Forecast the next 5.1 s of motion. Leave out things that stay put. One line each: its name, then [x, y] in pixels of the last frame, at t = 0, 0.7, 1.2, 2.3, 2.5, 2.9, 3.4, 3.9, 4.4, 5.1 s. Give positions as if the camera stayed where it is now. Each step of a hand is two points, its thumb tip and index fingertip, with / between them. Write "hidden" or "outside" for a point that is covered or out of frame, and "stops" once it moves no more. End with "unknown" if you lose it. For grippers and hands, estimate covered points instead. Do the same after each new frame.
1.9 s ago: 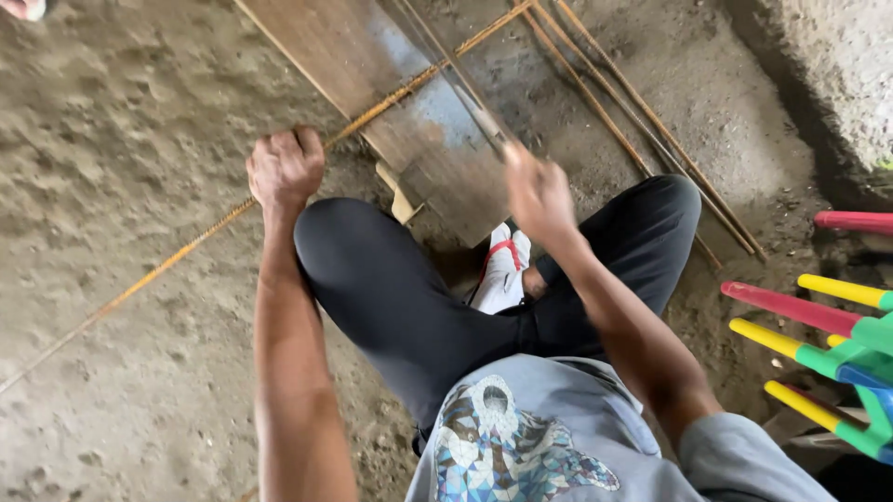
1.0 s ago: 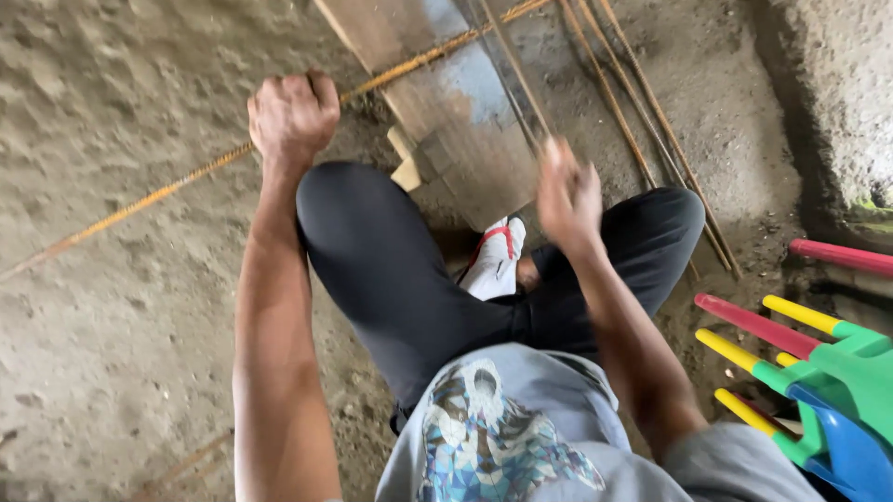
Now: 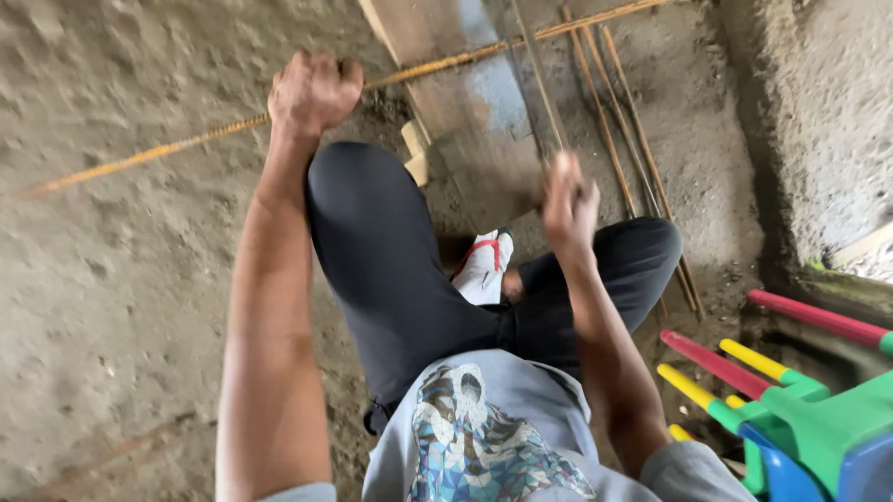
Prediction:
metal hacksaw: [537, 81] [536, 100] [529, 55] [521, 31] [532, 72] [524, 37] [528, 67] [538, 99] [533, 87] [541, 104]
right hand: [561, 169]/[542, 179] [583, 200]/[569, 218] [558, 139]/[562, 119] [549, 69]/[532, 106] [568, 175]/[565, 163] [551, 88]/[529, 108] [568, 137]/[546, 140] [583, 207]/[568, 235] [572, 197]/[561, 199] [591, 213]/[571, 235]

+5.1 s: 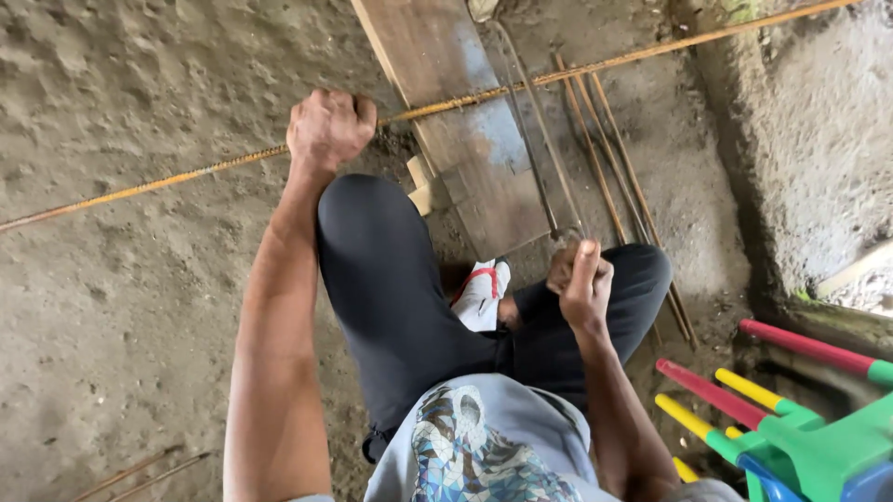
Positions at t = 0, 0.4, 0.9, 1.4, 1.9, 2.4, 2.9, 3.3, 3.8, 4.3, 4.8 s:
metal hacksaw: [539, 137] [518, 40] [523, 28] [526, 81] [534, 124] [529, 107] [517, 61] [517, 73] [535, 119] [532, 124] [518, 79]
right hand: [588, 238]/[569, 259] [562, 128]/[535, 173] [543, 104]/[518, 155] [566, 173]/[553, 220] [575, 236]/[571, 249] [574, 205]/[553, 210] [550, 132]/[545, 131] [551, 148]/[538, 146] [574, 218]/[570, 231] [568, 228]/[571, 224] [558, 178]/[558, 155]

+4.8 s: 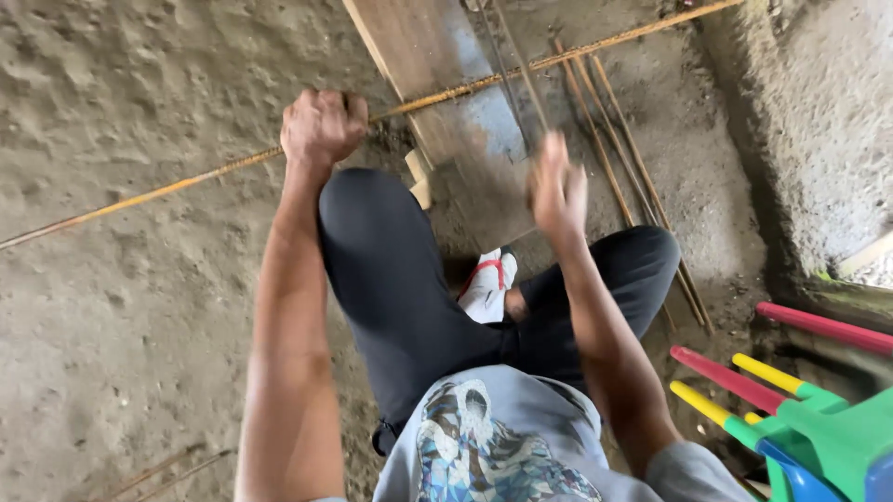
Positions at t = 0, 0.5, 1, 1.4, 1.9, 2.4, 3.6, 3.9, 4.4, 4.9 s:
metal hacksaw: [513, 67] [513, 38] [513, 58] [528, 117] [531, 95] [510, 58] [514, 48] [529, 108] [532, 110] [514, 68]
left hand: [352, 95]/[338, 122] [350, 92]/[338, 121] [354, 96]/[342, 112] [356, 94]/[345, 117] [354, 95]/[344, 113] [352, 92]/[340, 114] [359, 95]/[347, 114] [348, 106]/[347, 105] [352, 98]/[341, 115] [351, 94]/[342, 116]
right hand: [556, 167]/[556, 143] [531, 85]/[528, 114] [545, 133]/[548, 122] [584, 219]/[570, 256] [562, 204]/[571, 197] [540, 118]/[522, 118] [549, 95]/[536, 114] [589, 204]/[573, 225] [570, 220]/[574, 214] [557, 145]/[537, 144]

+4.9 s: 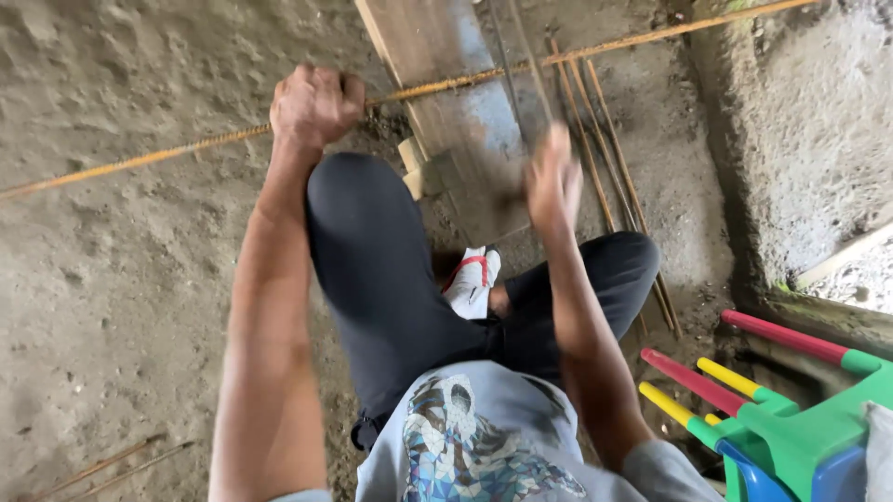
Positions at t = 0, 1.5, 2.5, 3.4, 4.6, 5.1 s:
metal hacksaw: [520, 64] [503, 34] [523, 114] [517, 50] stops
left hand: [350, 78]/[338, 100] [343, 75]/[328, 98] [348, 77]/[332, 108] [344, 96]/[343, 90] [354, 74]/[346, 93] [354, 80]/[346, 99]
right hand: [558, 145]/[537, 142] [563, 233]/[552, 245] [562, 222]/[555, 228] [541, 118]/[542, 135] [550, 92]/[541, 118] [554, 110]/[549, 109]

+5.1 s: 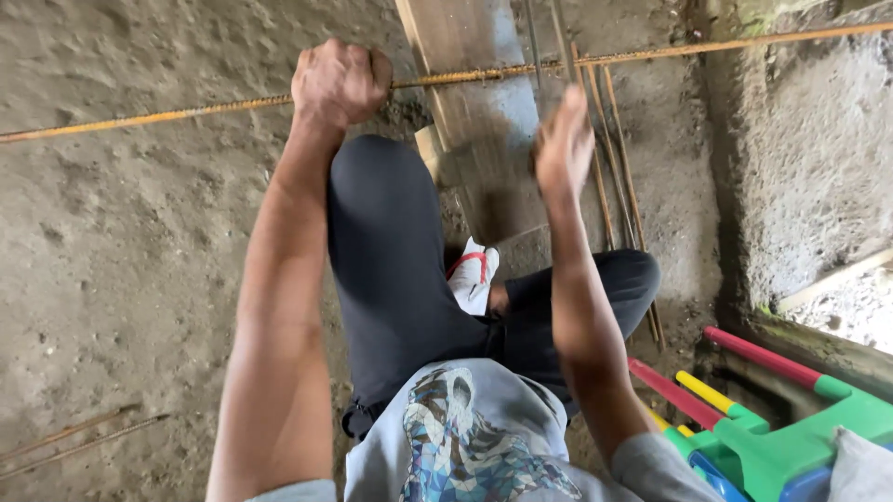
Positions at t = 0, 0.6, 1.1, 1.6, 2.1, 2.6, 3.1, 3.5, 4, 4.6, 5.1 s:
metal hacksaw: [550, 45] [546, 53] [560, 99] [560, 123] [558, 84] [553, 56] [556, 30] [560, 99] [559, 111] [561, 112] [556, 74]
right hand: [581, 113]/[573, 111] [566, 143]/[567, 125] [580, 205]/[572, 212] [587, 243]/[578, 252] [575, 203]/[578, 195] [574, 144]/[585, 117] [577, 77]/[541, 104] [585, 211]/[572, 226] [577, 244]/[588, 233] [575, 238]/[587, 228] [560, 190]/[585, 152]

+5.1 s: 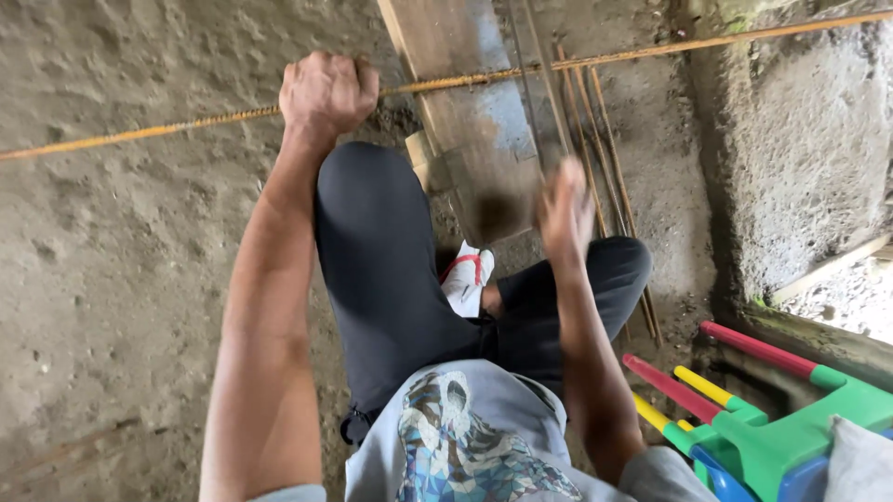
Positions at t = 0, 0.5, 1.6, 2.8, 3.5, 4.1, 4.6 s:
metal hacksaw: [539, 84] [530, 39] [532, 52] [539, 50] [546, 41] [542, 27] [539, 42]
right hand: [548, 195]/[570, 158] [557, 97]/[541, 110] [556, 123]/[546, 115] [558, 136]/[537, 179] [558, 107]/[520, 152] [553, 87]/[539, 142] [567, 95]/[556, 78]

